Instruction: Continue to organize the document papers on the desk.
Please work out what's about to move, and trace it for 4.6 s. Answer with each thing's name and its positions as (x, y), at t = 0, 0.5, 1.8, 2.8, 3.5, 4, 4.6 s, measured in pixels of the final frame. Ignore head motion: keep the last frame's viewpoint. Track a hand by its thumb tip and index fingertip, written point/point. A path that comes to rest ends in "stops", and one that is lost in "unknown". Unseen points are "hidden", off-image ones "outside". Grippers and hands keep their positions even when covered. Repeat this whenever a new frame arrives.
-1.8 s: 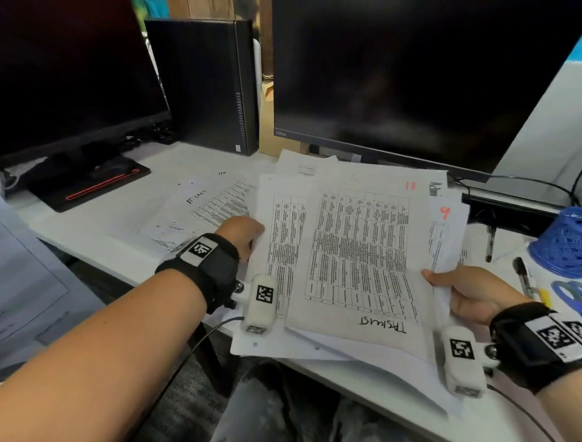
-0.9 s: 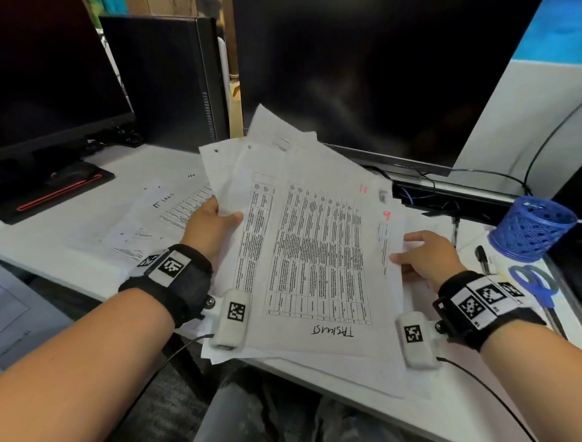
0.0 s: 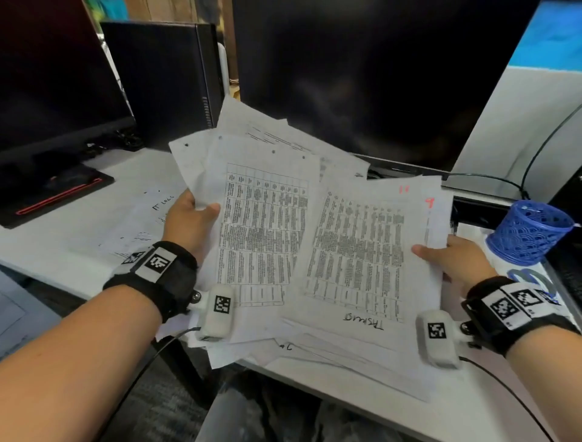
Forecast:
paper stack labeled Tasklist: (318, 251) (435, 183) (331, 224) (320, 197) (347, 164) (351, 162) (368, 158)
left hand: (220, 208)/(221, 187) (201, 201)/(204, 185) (241, 210)/(248, 208) (267, 180)/(270, 160) (293, 131)/(275, 114) (294, 144)/(292, 123) (307, 157)/(296, 132)
right hand: (414, 245)/(419, 240) (503, 165)/(492, 182) (403, 208)/(399, 203) (382, 174)/(383, 156) (454, 63)/outside (447, 57)/(473, 29) (421, 182)/(422, 168)

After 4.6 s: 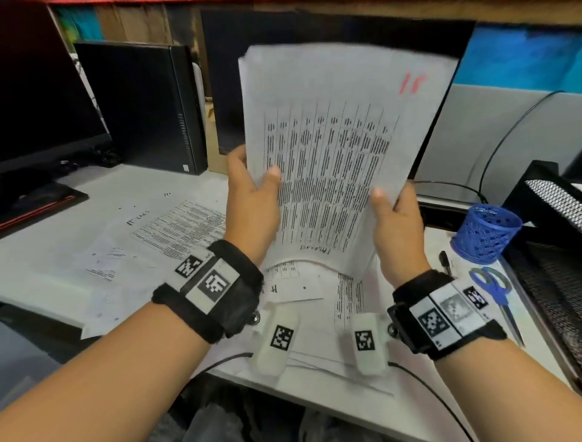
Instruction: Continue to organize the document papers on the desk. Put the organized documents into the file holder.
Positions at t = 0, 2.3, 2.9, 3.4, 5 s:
paper stack labeled IT Logs / HR: hidden (285, 247) (285, 247) (285, 247) (227, 239)

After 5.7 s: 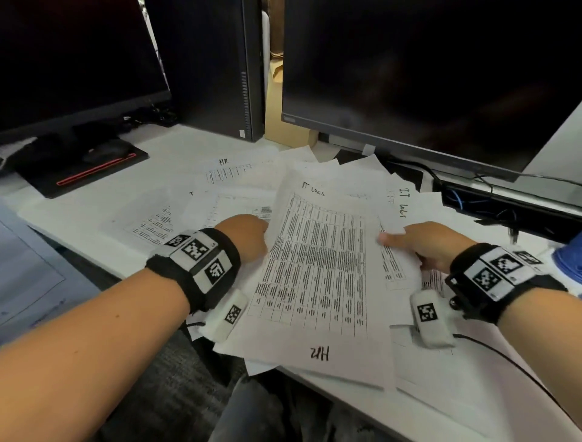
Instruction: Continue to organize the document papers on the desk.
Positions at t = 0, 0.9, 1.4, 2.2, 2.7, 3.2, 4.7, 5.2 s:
paper stack labeled IT Logs / HR: (318, 260) (321, 255) (315, 234) (303, 235) (318, 262) (348, 252) (359, 246) (351, 273)
left hand: (261, 244)/(263, 242) (280, 215)/(270, 205) (266, 200)/(261, 185) (259, 218)/(246, 217) (276, 236)/(272, 227) (284, 222)/(281, 212) (282, 189)/(287, 176) (304, 219)/(287, 221)
right hand: (377, 238)/(387, 247) (408, 238)/(402, 241) (419, 266)/(414, 254) (415, 248)/(410, 246) (374, 236)/(388, 244) (410, 224)/(406, 217) (430, 237)/(419, 233) (404, 253)/(405, 244)

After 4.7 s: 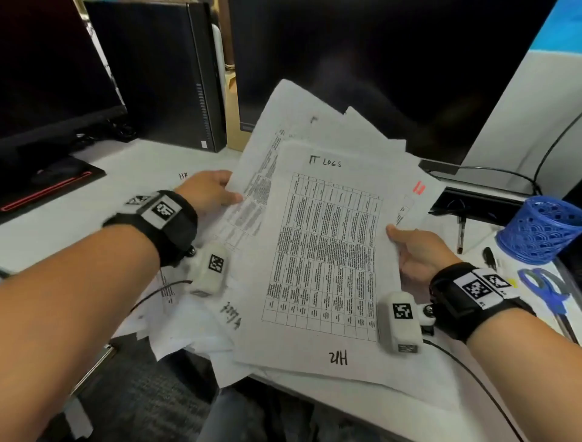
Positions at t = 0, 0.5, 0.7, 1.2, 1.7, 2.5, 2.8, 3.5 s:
paper stack labeled IT Logs / HR: (323, 246) (317, 273) (323, 254) (344, 132) (357, 157) (356, 149) (380, 119) (360, 162)
left hand: (242, 197)/(246, 184) (266, 224)/(251, 228) (286, 216)/(254, 211) (250, 103)/(239, 68) (292, 131)/(258, 98) (299, 121)/(288, 104) (295, 108)/(282, 70) (290, 166)/(286, 152)
right hand: (386, 231)/(376, 228) (363, 249)/(365, 240) (374, 226)/(368, 209) (436, 112)/(451, 72) (455, 75)/(495, 42) (431, 124)/(443, 105) (448, 146)/(452, 124) (415, 193)/(411, 172)

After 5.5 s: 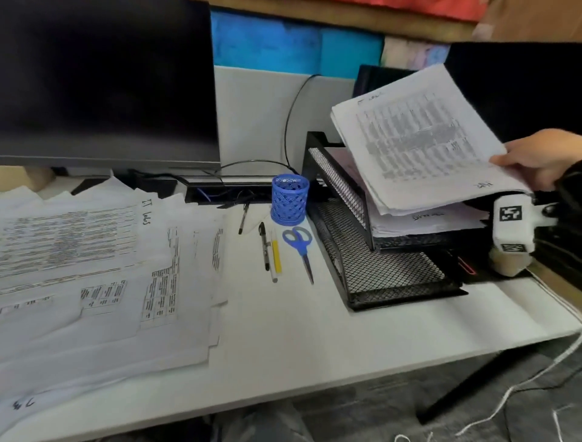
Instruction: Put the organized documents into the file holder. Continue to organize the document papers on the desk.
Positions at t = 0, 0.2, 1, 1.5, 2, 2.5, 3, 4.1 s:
paper stack labeled I.T Logs: (68, 242) (68, 242) (68, 242) (68, 242) (68, 242) (68, 242) (87, 241) (85, 269)

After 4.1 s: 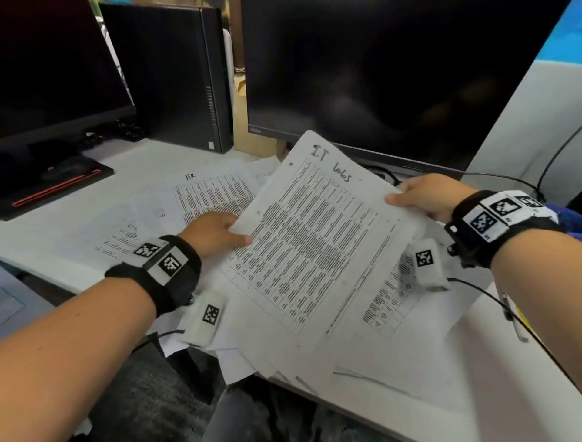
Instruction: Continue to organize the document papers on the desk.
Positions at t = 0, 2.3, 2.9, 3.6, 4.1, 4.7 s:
paper stack labeled I.T Logs: (314, 242) (346, 237) (342, 238) (308, 176) (315, 131) (335, 158)
left hand: (255, 236)/(250, 229) (145, 225)/(138, 223) (169, 232)/(154, 230) (231, 210)/(228, 197) (268, 156)/(257, 141) (289, 163)/(287, 147)
right hand: (382, 200)/(391, 202) (399, 262)/(401, 259) (401, 259)/(396, 259) (364, 217)/(353, 210) (378, 168)/(382, 138) (417, 66)/(441, 40)

